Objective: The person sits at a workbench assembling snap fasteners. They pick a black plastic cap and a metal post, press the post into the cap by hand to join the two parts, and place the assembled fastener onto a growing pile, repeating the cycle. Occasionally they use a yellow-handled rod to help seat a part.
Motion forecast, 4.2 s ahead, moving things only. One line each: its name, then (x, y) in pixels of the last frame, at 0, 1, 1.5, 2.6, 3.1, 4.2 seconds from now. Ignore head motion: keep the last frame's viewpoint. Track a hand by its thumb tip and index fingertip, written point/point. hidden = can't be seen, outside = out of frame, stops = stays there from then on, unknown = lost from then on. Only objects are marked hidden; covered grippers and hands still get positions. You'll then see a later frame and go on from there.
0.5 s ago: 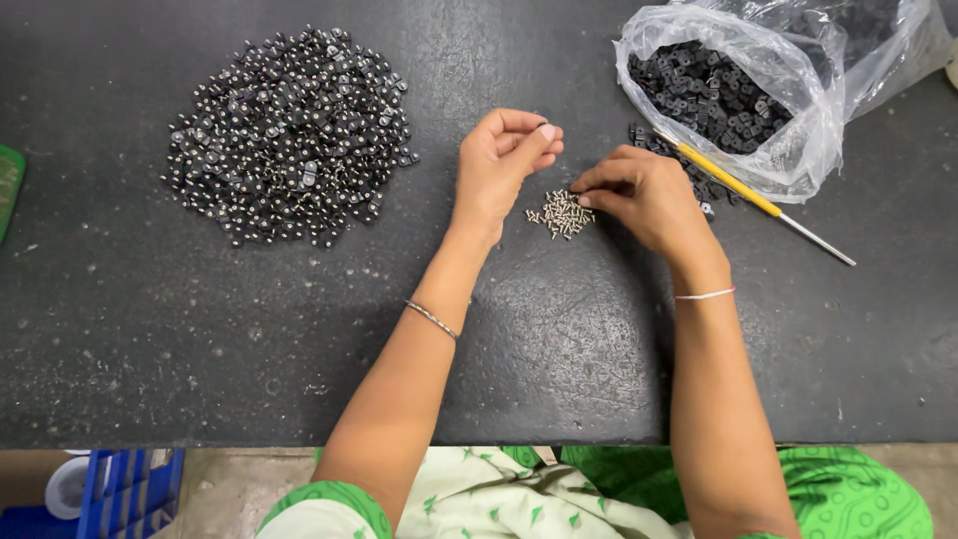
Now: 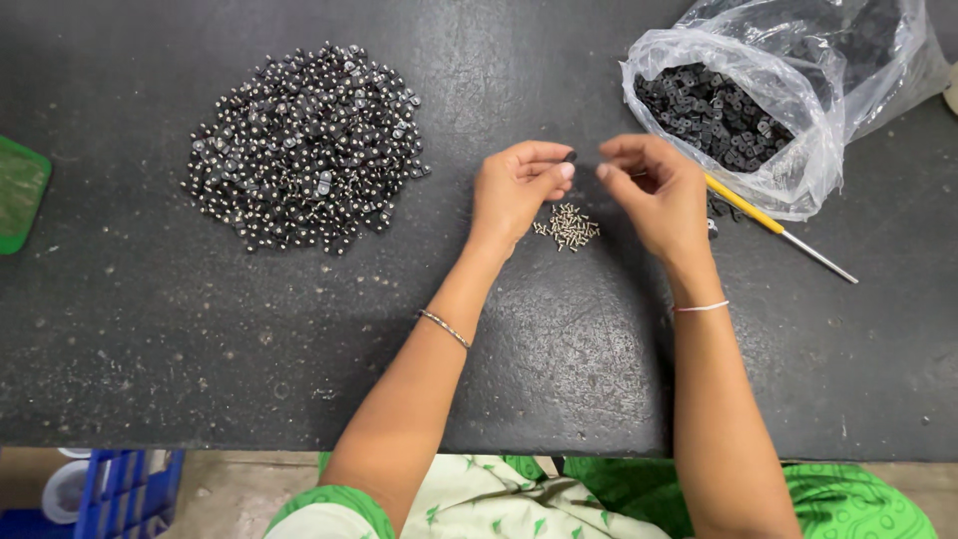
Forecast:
black plastic cap: (570, 156) (586, 173) hidden hidden hidden hidden
black plastic cap: hidden hidden hidden hidden (581, 174) (574, 153)
small metal post: hidden hidden hidden (585, 218) (589, 186) hidden
left hand: (568, 167)/(568, 153) (579, 179)/(578, 171) (356, 105)/(346, 86) (562, 162)/(560, 154) (571, 176)/(568, 164) (572, 160)/(572, 152)
right hand: (604, 173)/(606, 161) (593, 180)/(595, 166) (674, 163)/(679, 148) (591, 227)/(590, 207) (595, 195)/(600, 185) (600, 225)/(596, 209)

